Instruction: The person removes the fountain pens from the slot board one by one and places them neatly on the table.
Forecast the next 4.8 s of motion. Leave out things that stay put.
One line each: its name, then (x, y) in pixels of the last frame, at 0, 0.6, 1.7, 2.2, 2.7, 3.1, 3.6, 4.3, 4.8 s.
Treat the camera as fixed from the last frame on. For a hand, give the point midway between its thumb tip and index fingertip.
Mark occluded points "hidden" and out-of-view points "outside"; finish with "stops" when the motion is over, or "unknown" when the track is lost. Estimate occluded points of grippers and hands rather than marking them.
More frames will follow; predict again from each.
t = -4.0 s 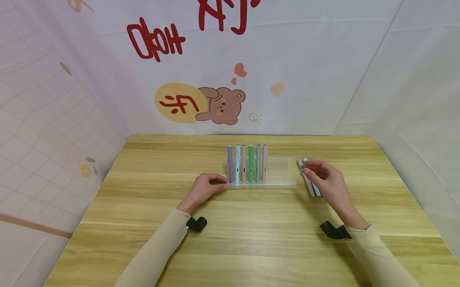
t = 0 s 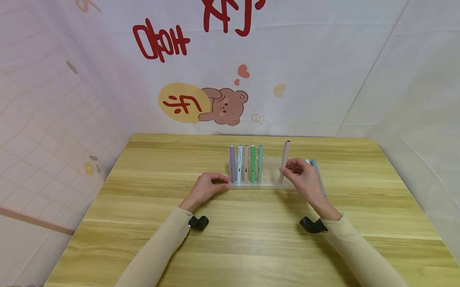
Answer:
pale pink fountain pen: (284, 162) (298, 165) (323, 169) (328, 172) (327, 175) stops
right hand: (284, 167) (298, 171) (327, 173) (332, 174) (331, 176) (329, 177) (327, 177) (335, 175) (331, 171)

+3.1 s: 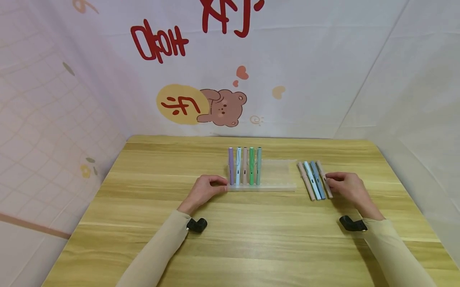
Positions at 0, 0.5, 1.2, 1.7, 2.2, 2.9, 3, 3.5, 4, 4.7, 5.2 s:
right hand: (328, 179) (326, 179) (334, 177) (331, 174) (319, 173) (290, 174) (287, 175) (273, 175) (264, 173) (259, 173) (258, 174)

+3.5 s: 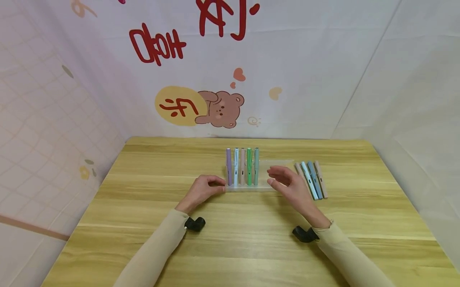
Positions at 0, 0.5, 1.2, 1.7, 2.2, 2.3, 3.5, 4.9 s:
gray-green fountain pen: (257, 167) (257, 167) (256, 167) (256, 167) (256, 166) (257, 165) (264, 160) (290, 164)
right hand: (270, 175) (261, 173) (256, 173) (256, 174) (256, 172) (256, 172) (264, 166) (290, 169)

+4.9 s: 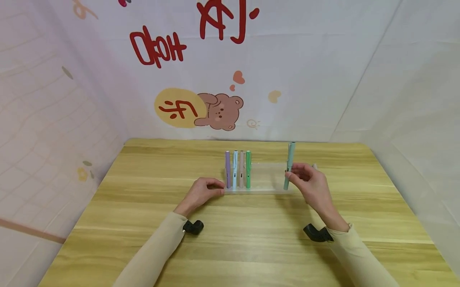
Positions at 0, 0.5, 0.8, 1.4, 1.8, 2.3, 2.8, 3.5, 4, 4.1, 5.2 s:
gray-green fountain pen: (289, 166) (298, 168) (305, 169) (321, 171) (329, 173) (332, 176) (330, 177) (328, 180) stops
right hand: (289, 171) (299, 174) (306, 174) (324, 176) (332, 178) (335, 179) (333, 179) (330, 182) stops

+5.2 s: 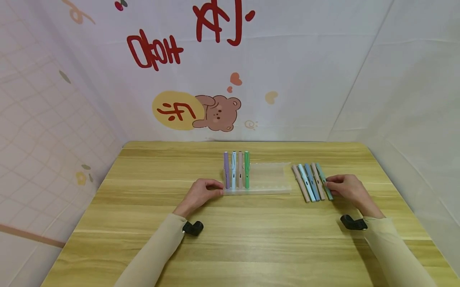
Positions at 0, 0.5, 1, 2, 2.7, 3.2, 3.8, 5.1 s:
bright green fountain pen: (247, 170) (247, 170) (247, 170) (247, 170) (247, 170) (247, 170) (247, 169) (256, 164)
right hand: (328, 184) (328, 184) (332, 177) (303, 170) (267, 177) (254, 176) (247, 177) (255, 170)

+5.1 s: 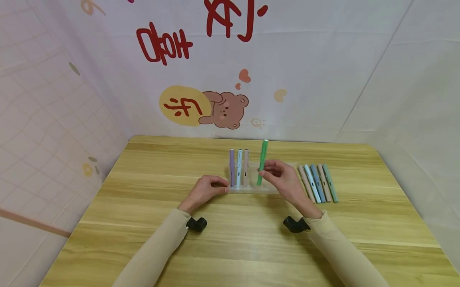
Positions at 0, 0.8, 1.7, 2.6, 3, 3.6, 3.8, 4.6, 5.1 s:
bright green fountain pen: (262, 163) (277, 160) (299, 159) (325, 162) (335, 165) (343, 171) (343, 173) (339, 179) (337, 182)
right hand: (261, 170) (277, 168) (300, 167) (326, 169) (336, 172) (347, 177) (347, 178) (342, 183) (340, 185)

